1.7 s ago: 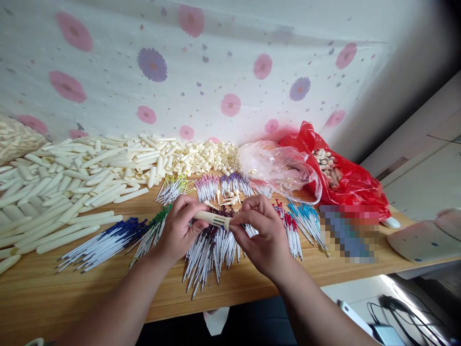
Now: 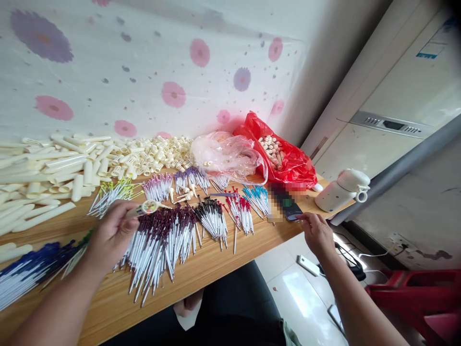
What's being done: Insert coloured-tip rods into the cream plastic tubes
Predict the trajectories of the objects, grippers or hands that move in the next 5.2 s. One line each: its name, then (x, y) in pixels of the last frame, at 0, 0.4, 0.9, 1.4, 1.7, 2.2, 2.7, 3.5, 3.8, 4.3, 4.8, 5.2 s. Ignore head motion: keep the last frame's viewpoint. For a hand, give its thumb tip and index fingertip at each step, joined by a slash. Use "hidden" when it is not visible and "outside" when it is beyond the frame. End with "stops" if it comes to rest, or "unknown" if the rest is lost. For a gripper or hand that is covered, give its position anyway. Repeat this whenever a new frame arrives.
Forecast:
cream slotted plastic tube: (143, 209) (165, 238) (141, 260) (68, 278) (69, 285) (123, 244) (176, 259) (148, 249) (142, 269) (120, 262) (78, 282) (82, 281)
white rod with maroon tip: hidden hidden hidden hidden hidden hidden hidden (143, 285) (140, 301) (132, 295) (106, 296) (107, 295)
left hand: (139, 217)/(141, 209) (159, 247)/(170, 235) (128, 281)/(145, 261) (92, 271)/(92, 276) (90, 271)/(93, 276) (125, 249)/(118, 261) (168, 263)/(159, 274) (153, 260)/(141, 280) (155, 279)/(148, 293) (145, 273)/(140, 287) (115, 283)/(114, 289) (114, 284)/(112, 293)
right hand: (306, 221)/(301, 217) (305, 221)/(300, 218) (306, 222)/(301, 220) (306, 223)/(301, 220) (306, 224)/(301, 221) (306, 224)/(302, 220) (307, 220)/(302, 220) (307, 221)/(302, 220) (307, 222)/(302, 220) (307, 221)/(303, 219) (164, 297)/(150, 293) (169, 287)/(169, 286)

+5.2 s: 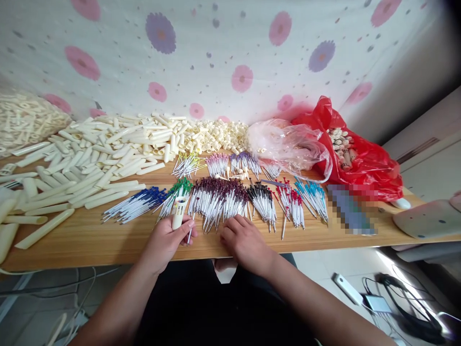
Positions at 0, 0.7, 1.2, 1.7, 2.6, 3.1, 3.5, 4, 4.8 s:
cream slotted plastic tube: (179, 212) (183, 218) (207, 219) (204, 226) (209, 237) (211, 241) (209, 243) (211, 238) (218, 234)
white rod with maroon tip: (192, 228) (194, 230) (220, 238) (222, 251) (288, 243) (245, 263) (237, 262) (227, 252) hidden
left hand: (197, 222)/(192, 228) (198, 225)/(194, 229) (223, 229)/(220, 238) (225, 236)/(223, 244) (218, 235)/(215, 237) (216, 249)/(219, 234) (208, 246)/(221, 231) (209, 244)/(216, 228) (222, 239)/(217, 228)
right hand: (225, 240)/(225, 240) (259, 210)/(258, 214) (236, 220)/(230, 205) (234, 227)/(228, 218) (339, 246)/(342, 239) (281, 276)/(272, 294) (266, 282)/(258, 299) (243, 258)/(229, 260) (246, 236)/(238, 238)

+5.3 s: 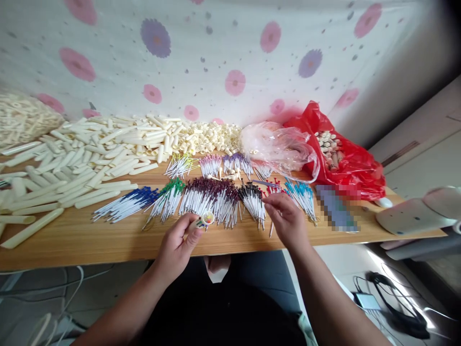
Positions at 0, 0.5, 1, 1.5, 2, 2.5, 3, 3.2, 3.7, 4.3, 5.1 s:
cream slotted plastic tube: (202, 221) (208, 218) (211, 218) (208, 202) (196, 201) (205, 212) (206, 230) (205, 235) (212, 230) (221, 223) (225, 215)
white rod with black tip: hidden hidden hidden (235, 225) (216, 237) (219, 229) (228, 239) (238, 250) (226, 236) hidden hidden
left hand: (201, 227)/(202, 223) (206, 224)/(206, 221) (208, 225)/(207, 223) (222, 214)/(219, 214) (219, 215)/(217, 217) (221, 223)/(219, 227) (214, 231)/(218, 227) (215, 238)/(220, 232) (214, 240)/(221, 225) (217, 226)/(215, 215) (217, 221)/(218, 226)
right hand: (265, 207)/(260, 206) (254, 205)/(256, 209) (256, 202)/(256, 207) (233, 211)/(236, 219) (221, 229)/(222, 234) (227, 221)/(227, 224) unknown

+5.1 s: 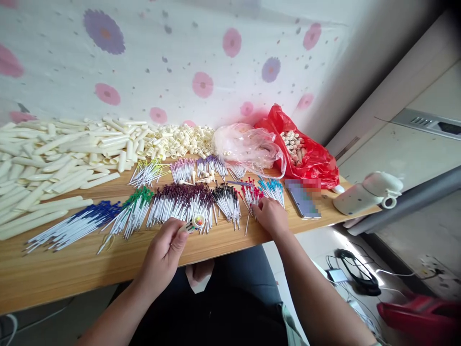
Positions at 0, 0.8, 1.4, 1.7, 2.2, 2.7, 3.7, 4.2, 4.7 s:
cream slotted plastic tube: (194, 223) (194, 224) (169, 226) (168, 229) (161, 237) (169, 250) (169, 242) (174, 232) (182, 233)
white rod with red tip: hidden (235, 230) (198, 251) (188, 261) (178, 274) hidden hidden hidden hidden
left hand: (185, 231)/(188, 235) (209, 234)/(208, 236) (197, 233)/(197, 237) (195, 238)/(194, 244) (188, 257)/(191, 260) (182, 248)/(185, 243) (162, 248)/(172, 229) (170, 235)/(168, 223) (177, 236)/(176, 224)
right hand: (256, 205)/(260, 209) (231, 221)/(235, 228) (203, 247)/(207, 252) (201, 230)/(196, 226) (192, 252)/(192, 254) unknown

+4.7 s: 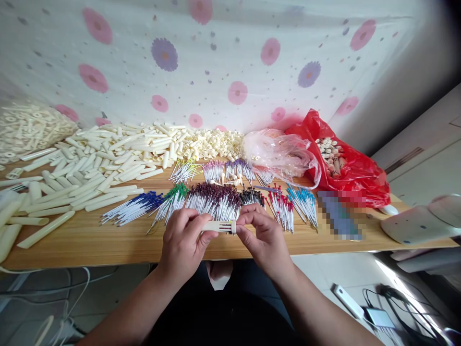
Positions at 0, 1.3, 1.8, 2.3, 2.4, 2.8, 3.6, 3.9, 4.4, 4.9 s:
cream slotted plastic tube: (219, 227) (223, 184) (213, 178) (211, 178) (210, 178) (214, 183) (195, 173) (200, 181) (207, 185) (210, 182)
white rod with light blue tip: hidden hidden hidden (296, 200) (294, 199) (256, 190) (216, 180) (221, 185) (211, 173) (211, 179)
left hand: (214, 229)/(212, 218) (226, 183)/(222, 189) (220, 178)/(216, 184) (219, 182)/(216, 187) (219, 182)/(217, 186) (225, 189)/(225, 191) (215, 183)/(216, 188) (219, 185)/(221, 190) (217, 182)/(216, 188) (215, 186)/(219, 183)
right hand: (237, 226)/(237, 230) (300, 206)/(301, 211) (305, 206)/(304, 211) (297, 199)/(294, 200) (296, 199)/(292, 197) (255, 196)/(257, 197) (220, 177)/(216, 174) (227, 181)/(228, 182) (224, 182)/(213, 180) (218, 186)/(212, 181)

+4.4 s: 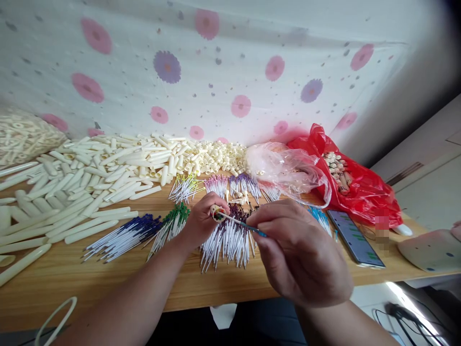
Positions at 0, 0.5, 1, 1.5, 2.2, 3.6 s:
cream slotted plastic tube: (217, 212) (222, 210) (236, 212) (241, 213) (239, 215) (232, 200)
white rod with light blue tip: (241, 223) (228, 215) hidden hidden hidden hidden
left hand: (230, 210)/(227, 215) (229, 218)/(230, 209) (236, 218)/(233, 209) (240, 218)/(233, 208) (241, 222)/(232, 212) (229, 205)/(225, 205)
right hand: (259, 234)/(251, 239) (237, 222)/(232, 219) (252, 217)/(249, 221) (254, 218)/(253, 222) (256, 220)/(255, 226) (406, 258)/(396, 252)

